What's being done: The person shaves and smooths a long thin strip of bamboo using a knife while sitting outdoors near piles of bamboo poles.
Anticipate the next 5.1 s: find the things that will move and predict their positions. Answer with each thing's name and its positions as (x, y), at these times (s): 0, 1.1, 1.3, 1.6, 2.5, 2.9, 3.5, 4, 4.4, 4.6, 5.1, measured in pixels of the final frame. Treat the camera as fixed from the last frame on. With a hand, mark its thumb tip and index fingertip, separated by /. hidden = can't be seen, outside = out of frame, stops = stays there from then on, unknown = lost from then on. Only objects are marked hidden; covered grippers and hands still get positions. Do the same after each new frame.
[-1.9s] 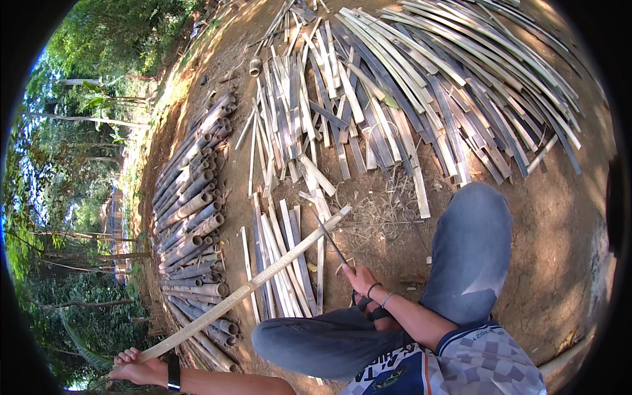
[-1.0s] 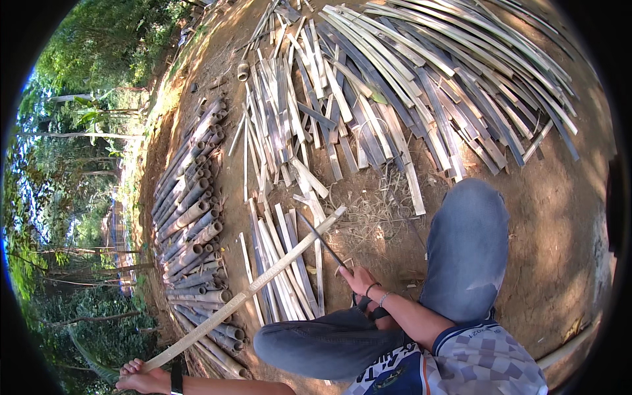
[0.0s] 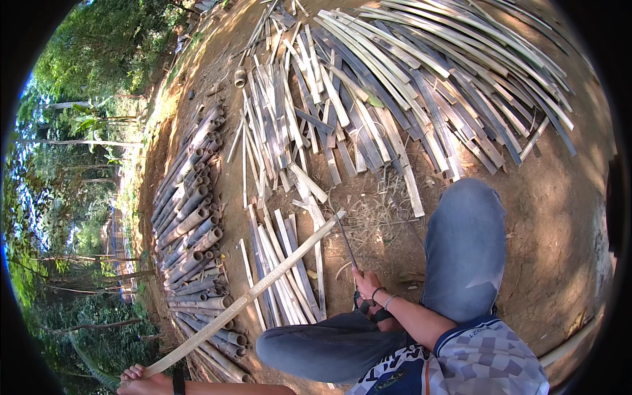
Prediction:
long knife with wooden handle: (349, 247) (330, 248) (289, 273) (322, 249) (333, 245) (347, 245) (326, 244) (297, 256) (299, 255) (326, 241) (337, 236)
long pale bamboo strip: (253, 292) (253, 296) (254, 293) (255, 294) (255, 295) (255, 293) (257, 283) (252, 278) stops
left hand: (119, 391)/(128, 378) (123, 391)/(134, 380) (123, 389)/(133, 379) (125, 391)/(136, 379) (125, 394)/(134, 379) (125, 392)/(135, 379) (120, 367)/(130, 357) (108, 353)/(120, 343) (105, 350)/(116, 340) (104, 350)/(116, 341) (100, 347)/(113, 340)
right hand: (352, 267)/(360, 286) (337, 271)/(348, 289) (319, 290)/(334, 297) (336, 274)/(347, 288) (339, 271)/(352, 284) (349, 262)/(354, 281) (339, 265)/(351, 278) (323, 276)/(336, 283) (320, 274)/(332, 283) (334, 262)/(345, 275) (339, 258)/(347, 273)

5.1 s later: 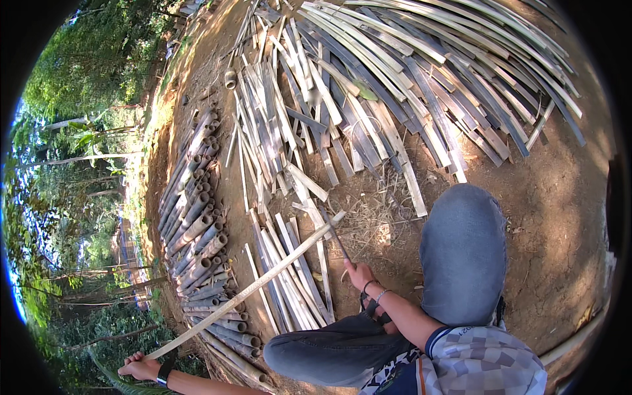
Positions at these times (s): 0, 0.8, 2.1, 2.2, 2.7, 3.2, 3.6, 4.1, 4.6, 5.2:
long knife with wooden handle: (338, 240) (319, 253) (352, 242) (345, 249) (343, 236) (344, 230) (344, 224) (344, 215) (370, 226) (398, 239)
long pale bamboo strip: (256, 285) (253, 286) (253, 287) (255, 289) (211, 352) (280, 368) (271, 322) (240, 313) stops
left hand: (119, 369)/(129, 362) (114, 370)/(125, 360) (115, 372)/(125, 363) (117, 375)/(127, 365) outside/(152, 394) outside (281, 387)/(290, 378) (234, 317)/(234, 305) (331, 268)/(319, 250) (333, 272)/(319, 250)
right hand: (341, 263)/(351, 276) (338, 272)/(352, 282) (352, 265)/(360, 280) (350, 269)/(360, 282) (350, 251)/(362, 266) (368, 218)/(380, 233) (369, 221)/(381, 233) (397, 224)/(400, 197) (435, 236)/(432, 226) (412, 242)/(410, 222)

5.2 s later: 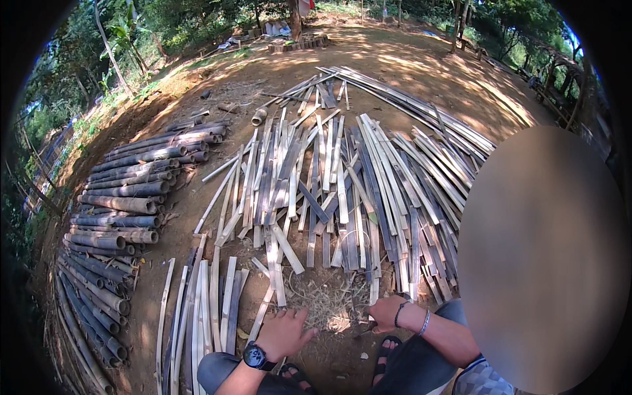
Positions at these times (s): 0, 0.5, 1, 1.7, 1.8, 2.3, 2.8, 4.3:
left hand: (314, 331)/(304, 309) (315, 333)/(304, 312) (314, 333)/(304, 310) (313, 333)/(303, 310) (314, 333)/(304, 310) (315, 332)/(305, 312) (315, 332)/(306, 312) (335, 282)/(324, 269)
right hand: (378, 331)/(379, 316) (365, 323)/(369, 309) (360, 317)/(365, 306) (360, 316)/(369, 306) (360, 316)/(369, 306) (361, 317)/(368, 305) (362, 316)/(369, 305) (363, 337)/(363, 331)

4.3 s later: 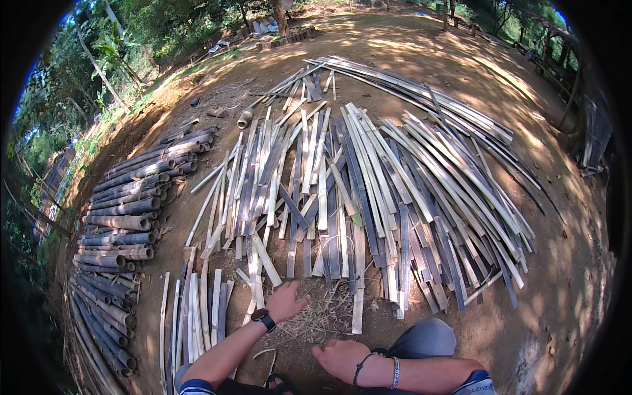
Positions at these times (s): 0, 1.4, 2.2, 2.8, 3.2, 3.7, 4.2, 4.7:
long knife with wooden handle: hidden (331, 340) (345, 275) (345, 262) (334, 168) (337, 171) (307, 194) (271, 258)
long bamboo strip with tapered tip: hidden (251, 237) (129, 388) (116, 224) (80, 236) (89, 278) (101, 286) (126, 319)
left hand: (310, 296)/(299, 281) (211, 301)/(200, 295) unknown
right hand: (327, 362)/(329, 355) (332, 325)/(322, 313) (360, 259)/(362, 240) (367, 253)/(371, 239) (390, 225)/(393, 212) (346, 241)/(354, 247) (327, 264)/(342, 257) (281, 317)/(287, 326)

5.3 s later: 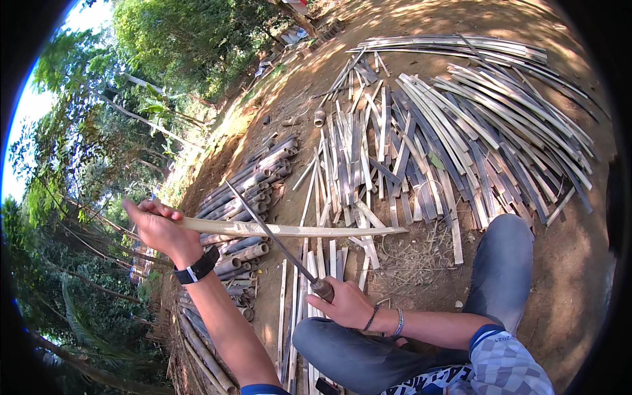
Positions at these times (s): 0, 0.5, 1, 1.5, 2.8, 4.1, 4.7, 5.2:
long knife with wooden handle: (279, 244) (334, 240) (363, 236) (305, 221) (321, 231) (319, 226) (330, 238) (329, 238)
long bamboo strip with tapered tip: (281, 231) (279, 230) (281, 227) (280, 217) (277, 221) (289, 221) (286, 224) (285, 226)
left hand: (122, 204)/(147, 206) (125, 205)/(149, 207) (125, 199)/(150, 200) (127, 183)/(153, 184) (135, 188)/(159, 191) (133, 183)/(160, 186) (130, 192)/(151, 191) (131, 198)/(148, 190)
right hand: (311, 296)/(323, 292) (347, 280)/(357, 292) (363, 270)/(369, 278) (321, 273)/(330, 278) (314, 272)/(323, 275) (327, 271)/(333, 283) (349, 279)/(354, 290) (352, 278)/(357, 290)

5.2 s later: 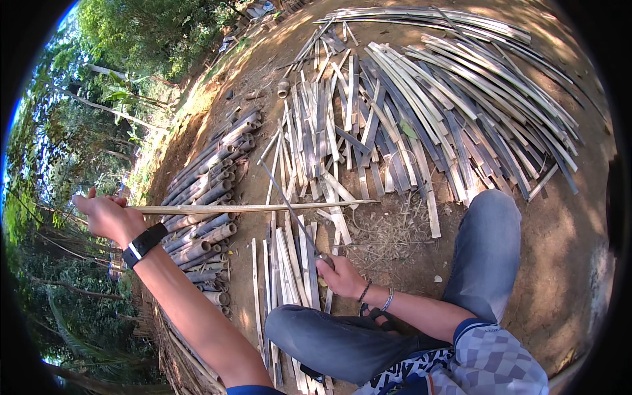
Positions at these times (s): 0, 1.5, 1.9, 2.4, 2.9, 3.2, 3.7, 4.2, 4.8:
long knife with wooden handle: (294, 216) (359, 218) (301, 210) (333, 212) (318, 208) (234, 221) (249, 226) (297, 226) (288, 231)
long bamboo strip with tapered tip: (242, 208) (250, 210) (248, 210) (248, 210) (249, 213) (237, 221) (233, 232) (236, 238) (239, 238)
left hand: (76, 200)/(95, 188) (78, 206)/(97, 193) (74, 202)/(93, 189) (71, 203)/(91, 189) (68, 210)/(90, 194) (62, 224)/(85, 204) (60, 242)/(83, 218) (67, 256)/(87, 235) (72, 260)/(89, 239)
right hand: (322, 259)/(329, 272) (355, 242)/(359, 257) (328, 251)/(335, 265) (345, 241)/(349, 260) (326, 252)/(335, 268) (279, 277)/(293, 283) (287, 284)/(300, 289) (315, 278)/(327, 289) (321, 279)/(333, 287)

